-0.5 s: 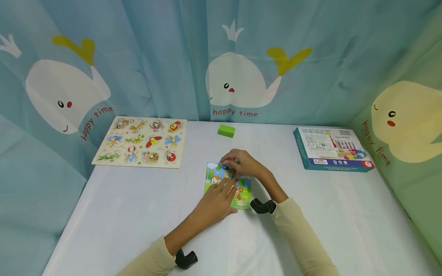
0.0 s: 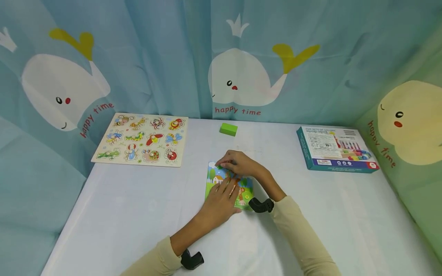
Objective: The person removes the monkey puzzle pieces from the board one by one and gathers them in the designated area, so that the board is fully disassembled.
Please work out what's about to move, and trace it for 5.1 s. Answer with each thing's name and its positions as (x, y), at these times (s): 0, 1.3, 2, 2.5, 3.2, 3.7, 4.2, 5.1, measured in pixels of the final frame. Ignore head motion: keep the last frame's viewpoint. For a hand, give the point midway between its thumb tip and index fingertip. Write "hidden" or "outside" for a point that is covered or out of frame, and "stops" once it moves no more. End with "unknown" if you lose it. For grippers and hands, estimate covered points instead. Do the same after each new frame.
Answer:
puzzle piece with tree and sky: (216, 169) (217, 168) (218, 170) (230, 159) (267, 171) stops
right hand: (228, 166) (221, 165) (225, 165) (238, 154) (278, 166) stops

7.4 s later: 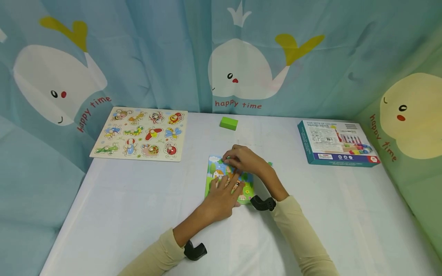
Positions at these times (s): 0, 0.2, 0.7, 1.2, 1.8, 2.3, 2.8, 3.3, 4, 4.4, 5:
puzzle piece with monkey feet on branch: (229, 166) (229, 166) (229, 166) (229, 165) (230, 165) (231, 165) (237, 152) (265, 154) (288, 170) stops
right hand: (233, 162) (231, 163) (231, 166) (232, 168) (236, 164) (238, 164) (246, 148) (278, 150) (304, 166) (303, 167) (299, 170)

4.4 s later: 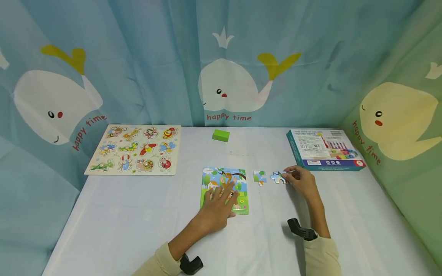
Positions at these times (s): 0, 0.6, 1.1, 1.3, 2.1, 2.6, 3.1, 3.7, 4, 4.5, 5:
puzzle piece with branch and sky: (239, 177) (239, 177) (239, 177) (239, 177) (239, 177) (239, 177) (239, 177) (238, 176) (238, 173) (241, 171) (271, 169)
right hand: (294, 173) (290, 176) (290, 176) (291, 174) (243, 179) (240, 180) (241, 182) (240, 179) (241, 174) (245, 172) (279, 164)

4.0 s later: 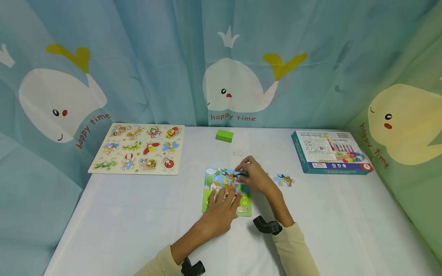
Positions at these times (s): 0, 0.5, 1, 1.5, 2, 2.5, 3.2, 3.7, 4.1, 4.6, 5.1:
puzzle piece with branch and sky: (241, 175) (245, 173) (275, 172) (307, 183) stops
right hand: (244, 176) (249, 174) (284, 166) (319, 175) (320, 177) (319, 178) (318, 179) (314, 172) (258, 172) (226, 181) (227, 182)

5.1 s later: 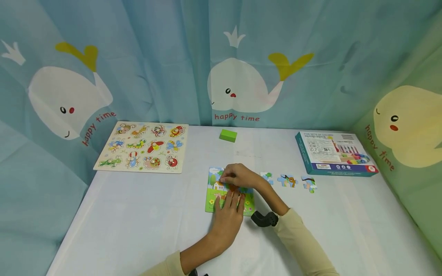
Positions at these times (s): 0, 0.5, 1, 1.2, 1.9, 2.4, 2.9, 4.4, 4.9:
puzzle piece with house and fence: (217, 189) (219, 188) (219, 186) (220, 185) (249, 180) (269, 198) stops
right hand: (230, 182) (229, 183) (229, 184) (230, 185) (260, 174) (282, 193) (281, 195) (282, 194) (248, 180)

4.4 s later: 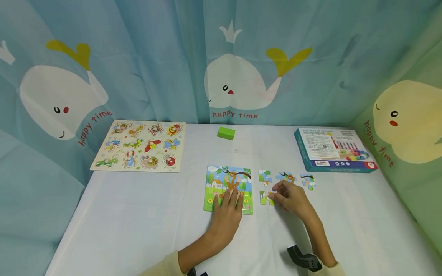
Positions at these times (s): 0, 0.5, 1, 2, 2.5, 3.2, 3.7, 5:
puzzle piece with monkey body: (231, 186) (231, 186) (231, 186) (230, 187) (230, 187) (215, 186) (215, 187) (292, 191)
right hand: (280, 192) (246, 179) (239, 179) (237, 180) (238, 178) (234, 180) (226, 189) (302, 191)

